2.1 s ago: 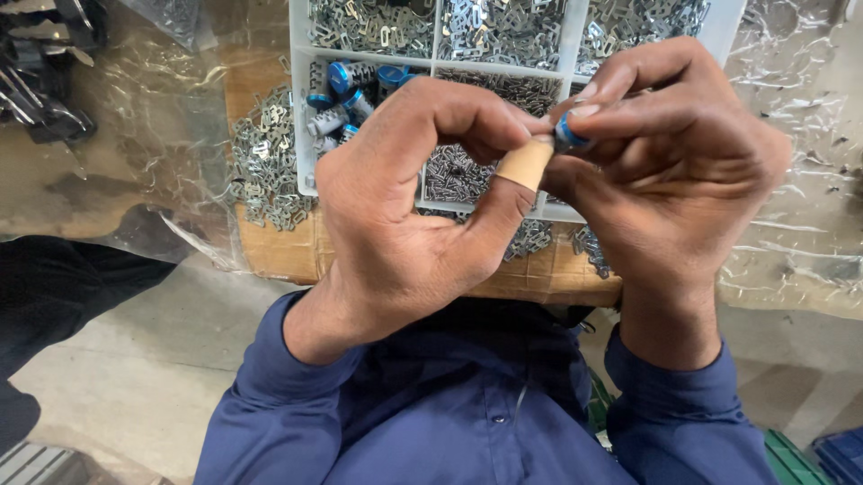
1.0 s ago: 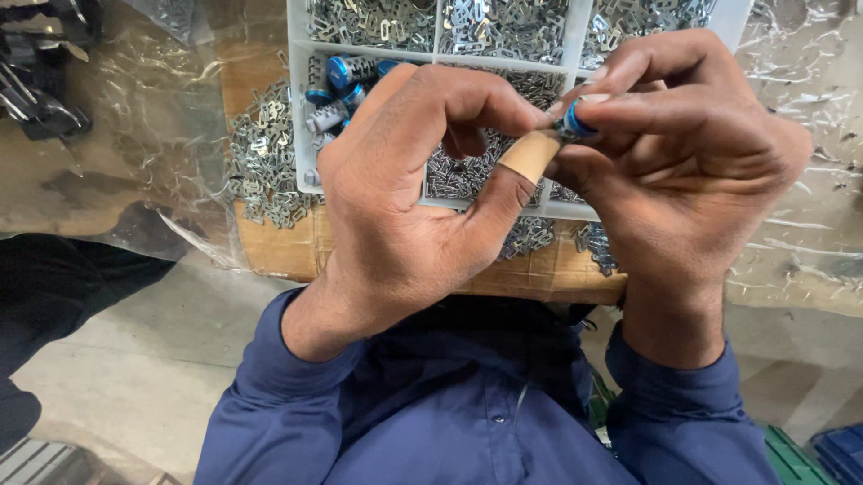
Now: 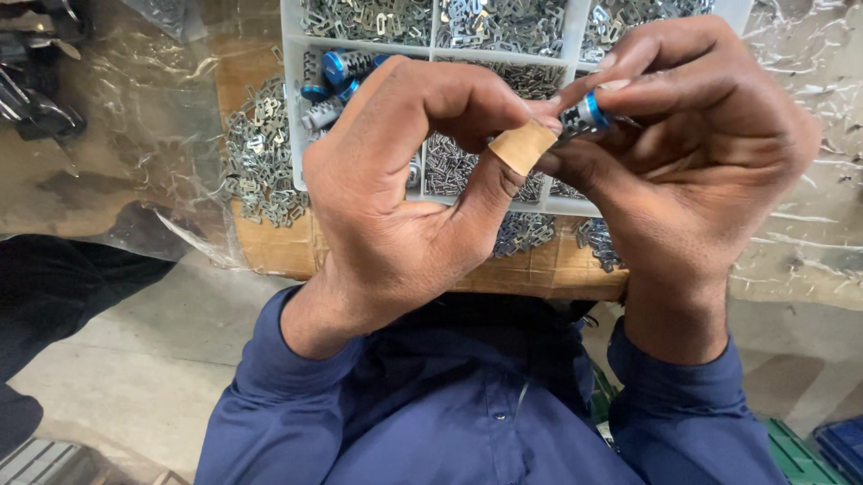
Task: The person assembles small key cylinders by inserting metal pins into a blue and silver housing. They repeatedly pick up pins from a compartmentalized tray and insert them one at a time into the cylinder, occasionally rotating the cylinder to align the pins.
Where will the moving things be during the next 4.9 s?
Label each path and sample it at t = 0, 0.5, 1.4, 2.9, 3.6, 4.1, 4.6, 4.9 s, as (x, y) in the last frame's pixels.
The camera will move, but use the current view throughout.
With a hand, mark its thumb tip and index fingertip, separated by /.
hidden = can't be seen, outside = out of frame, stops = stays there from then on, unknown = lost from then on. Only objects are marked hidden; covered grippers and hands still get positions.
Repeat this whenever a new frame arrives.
blue-capped silver key cylinder: (580, 117) (590, 95) (575, 117) (635, 337) (747, 258) (602, 347) (496, 353) (493, 346)
left hand: (534, 135)/(497, 129) (496, 134)/(511, 100) (515, 139)/(501, 136) (745, 245)/outside (578, 302)/(608, 284) (375, 276)/(373, 253) (361, 280)/(363, 239) (396, 304)/(401, 297)
right hand: (554, 140)/(616, 105) (556, 130)/(633, 63) (544, 135)/(603, 102) (614, 351)/(664, 328) (725, 282)/(788, 261) (584, 380)/(629, 338) (488, 367)/(499, 335) (489, 369)/(504, 334)

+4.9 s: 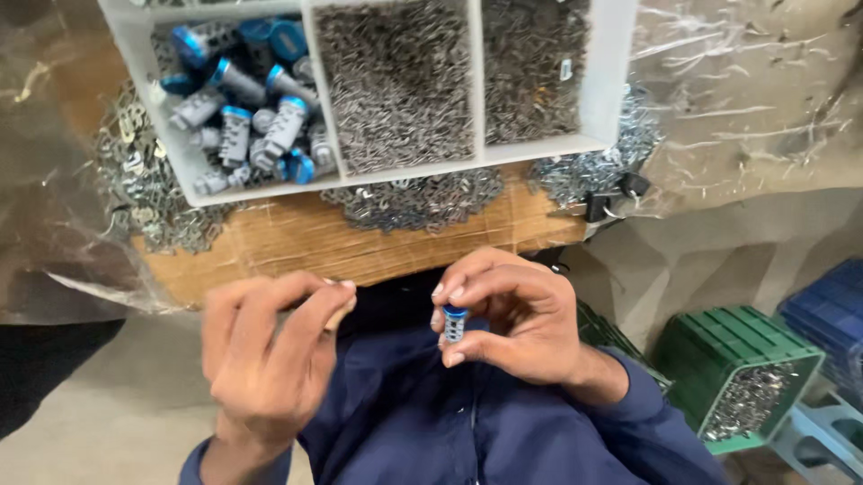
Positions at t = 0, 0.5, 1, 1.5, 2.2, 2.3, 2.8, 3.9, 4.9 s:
blue-capped silver key cylinder: (454, 323) (561, 281) (508, 312) (497, 311) (531, 326) (557, 316) (548, 316) (490, 292) (466, 321)
left hand: (341, 310)/(342, 302) (397, 304)/(412, 291) (418, 307)/(417, 301) (479, 320)/(486, 306) (520, 315)/(518, 279) (519, 272)/(528, 226) (487, 254)/(510, 212) (481, 312)/(486, 299) (304, 260)/(236, 210)
right hand: (457, 348)/(462, 308) (543, 303)/(571, 267) (501, 332)/(519, 290) (492, 333)/(497, 292) (529, 359)/(530, 309) (549, 347)/(555, 297) (539, 340)/(554, 289) (487, 323)/(497, 283) (467, 353)/(466, 302)

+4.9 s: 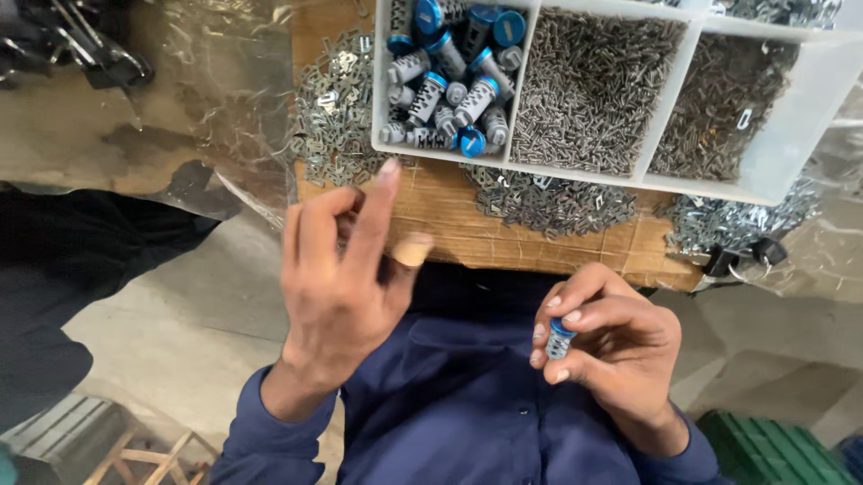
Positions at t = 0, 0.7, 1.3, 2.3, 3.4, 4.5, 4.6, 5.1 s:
blue-capped silver key cylinder: (558, 339) (582, 338) (555, 354) (546, 326) (544, 351) (589, 331) (580, 333) (674, 374)
left hand: (425, 234)/(391, 172) (476, 322)/(483, 315) (559, 368)/(553, 336) (529, 343)/(550, 340) (392, 268)/(417, 226) (558, 356)/(594, 341) (547, 368)/(578, 352) (622, 293)/(657, 257)
right hand: (547, 370)/(566, 321) (570, 363)/(593, 322) (547, 381)/(558, 339) (540, 362)/(551, 315) (534, 380)/(548, 337) (570, 360)/(586, 310) (563, 373)/(577, 324) (665, 401)/(687, 353)

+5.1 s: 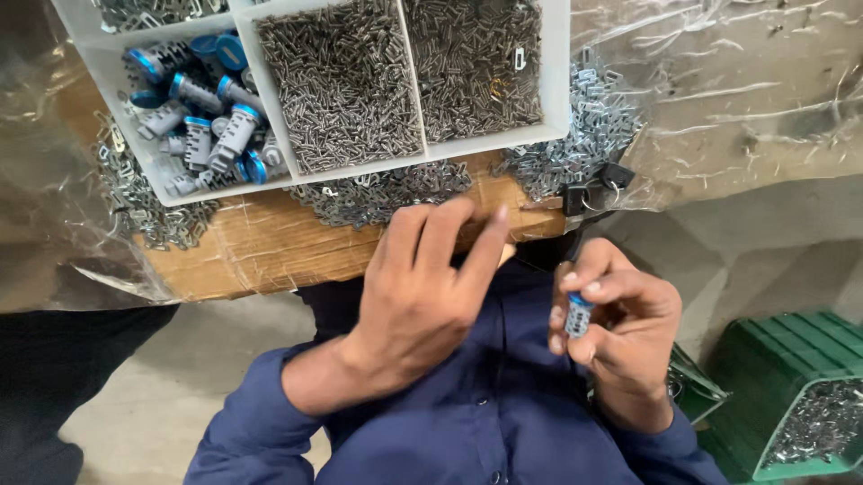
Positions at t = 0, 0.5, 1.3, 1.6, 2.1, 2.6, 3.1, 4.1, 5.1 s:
blue-capped silver key cylinder: (577, 315) (497, 300) (476, 307) (522, 335) (658, 236) (398, 313) hidden hidden hidden
blue-capped silver key cylinder: hidden hidden hidden hidden hidden hidden hidden outside (409, 8)
black-headed keys on a ring: (593, 191) (593, 191) (593, 191) (593, 191) (596, 221) (367, 282) hidden hidden hidden
left hand: (496, 255)/(509, 210) (441, 325)/(447, 310) (469, 318)/(463, 307) (512, 345)/(514, 307) (549, 245)/(538, 209) (376, 327)/(356, 311) outside (337, 77)/(331, 38) (329, 89)/(311, 51)
right hand: (575, 345)/(584, 291) (495, 325)/(506, 273) (473, 336)/(482, 284) (530, 358)/(533, 313) (677, 251)/(667, 232) (428, 308)/(421, 290) (425, 245)/(430, 179) outside (394, 48)/outside

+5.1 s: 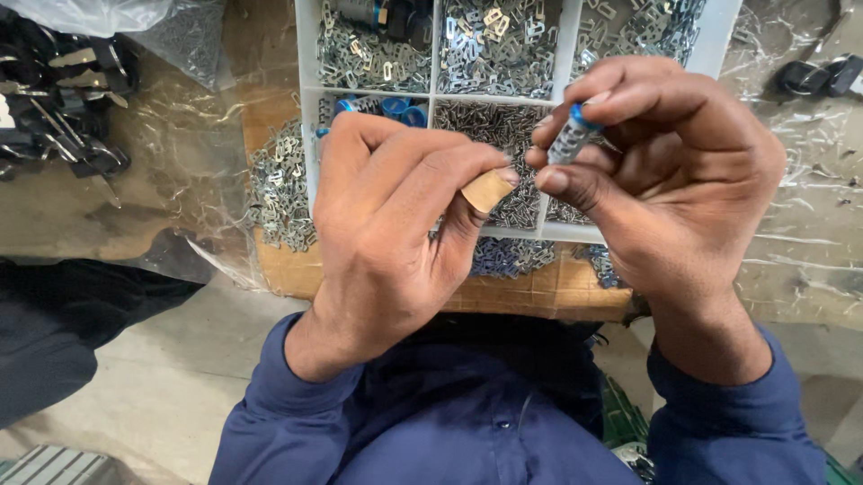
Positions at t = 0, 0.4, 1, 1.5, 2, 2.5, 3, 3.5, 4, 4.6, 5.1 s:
blue-capped silver key cylinder: (572, 136) (548, 159) (544, 152) (542, 138) (552, 128) (544, 142) (541, 149) (532, 154) (534, 139) (540, 152) (557, 125)
left hand: (489, 177)/(498, 156) (507, 173)/(504, 152) (499, 166)/(492, 142) (499, 159)/(505, 129) (475, 163)/(488, 124) (501, 173)/(501, 143) (495, 170)/(474, 170) (489, 178)/(464, 178) (475, 168)/(489, 135) (491, 167)/(478, 146) (477, 179)/(490, 145)
right hand: (546, 158)/(586, 109) (539, 178)/(572, 139) (539, 171)/(575, 129) (548, 152)/(573, 107) (542, 150)/(579, 101) (537, 157)/(572, 111) (534, 166)/(563, 129) (532, 165)/(553, 135) (528, 165)/(547, 110) (532, 160)/(564, 132) (542, 152)/(572, 104)

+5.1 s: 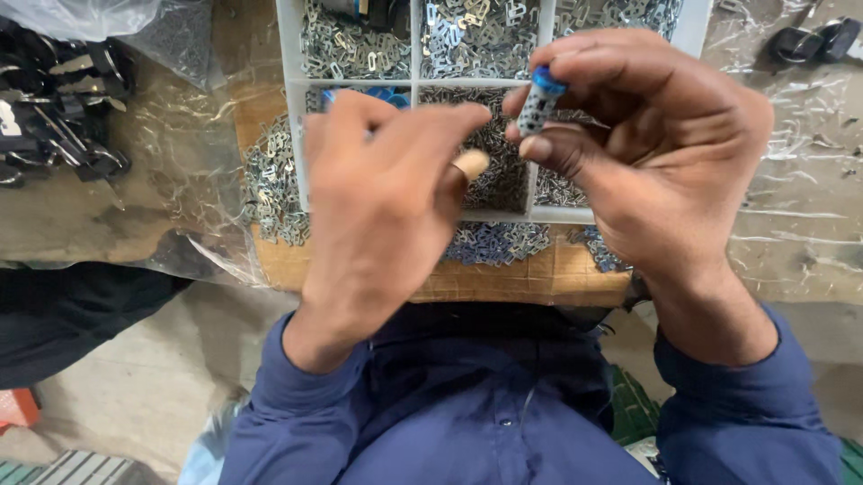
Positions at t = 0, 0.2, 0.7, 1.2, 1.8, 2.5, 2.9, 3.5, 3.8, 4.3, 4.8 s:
blue-capped silver key cylinder: (539, 102) (538, 105) (526, 119) (533, 115) (533, 123) (534, 115) (535, 113) (533, 116) (518, 134) (511, 136) (537, 113)
left hand: (464, 163)/(473, 126) (474, 137)/(484, 119) (472, 160)/(464, 136) (471, 159)/(471, 135) (496, 151)/(484, 143) (492, 143)/(476, 124) (482, 151)/(482, 135) (487, 165)/(479, 148) (490, 177)/(481, 153) (483, 161)/(474, 143) (486, 161)/(471, 154)
right hand: (527, 132)/(553, 80) (523, 133)/(556, 73) (521, 139)/(546, 92) (526, 135)/(556, 86) (521, 147)/(556, 97) (528, 136)/(558, 94) (525, 134)/(562, 82) (524, 139)/(558, 96) (518, 152)/(540, 122) (521, 154)/(537, 115) (523, 140)/(565, 81)

